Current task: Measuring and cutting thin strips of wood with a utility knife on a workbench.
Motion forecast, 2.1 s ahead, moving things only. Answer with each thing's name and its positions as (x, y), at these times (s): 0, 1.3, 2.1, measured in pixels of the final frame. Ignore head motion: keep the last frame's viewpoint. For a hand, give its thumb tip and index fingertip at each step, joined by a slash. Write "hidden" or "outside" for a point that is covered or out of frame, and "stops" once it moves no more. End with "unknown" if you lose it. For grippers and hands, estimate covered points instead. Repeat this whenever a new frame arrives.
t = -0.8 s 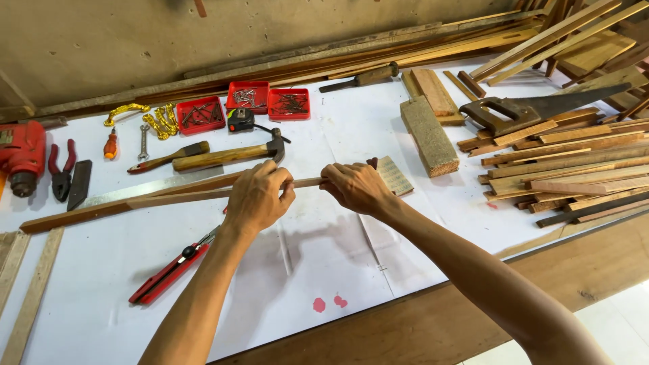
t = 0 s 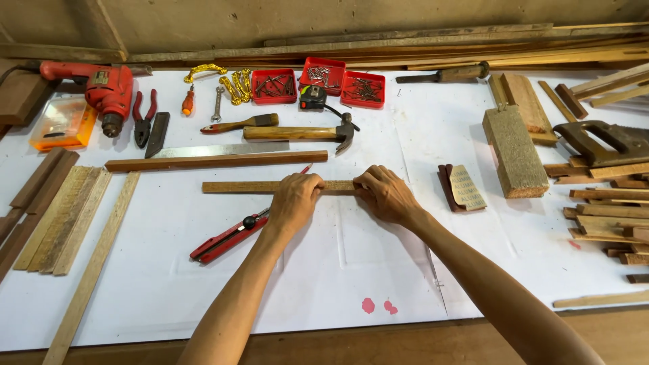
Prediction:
thin wooden strip: (306, 188) (318, 178) (384, 182)
left hand: (319, 190)/(319, 189) (320, 182)/(322, 172) (402, 183)/(395, 175)
right hand: (357, 193)/(357, 185) (371, 184)/(369, 177) (446, 171)/(439, 154)

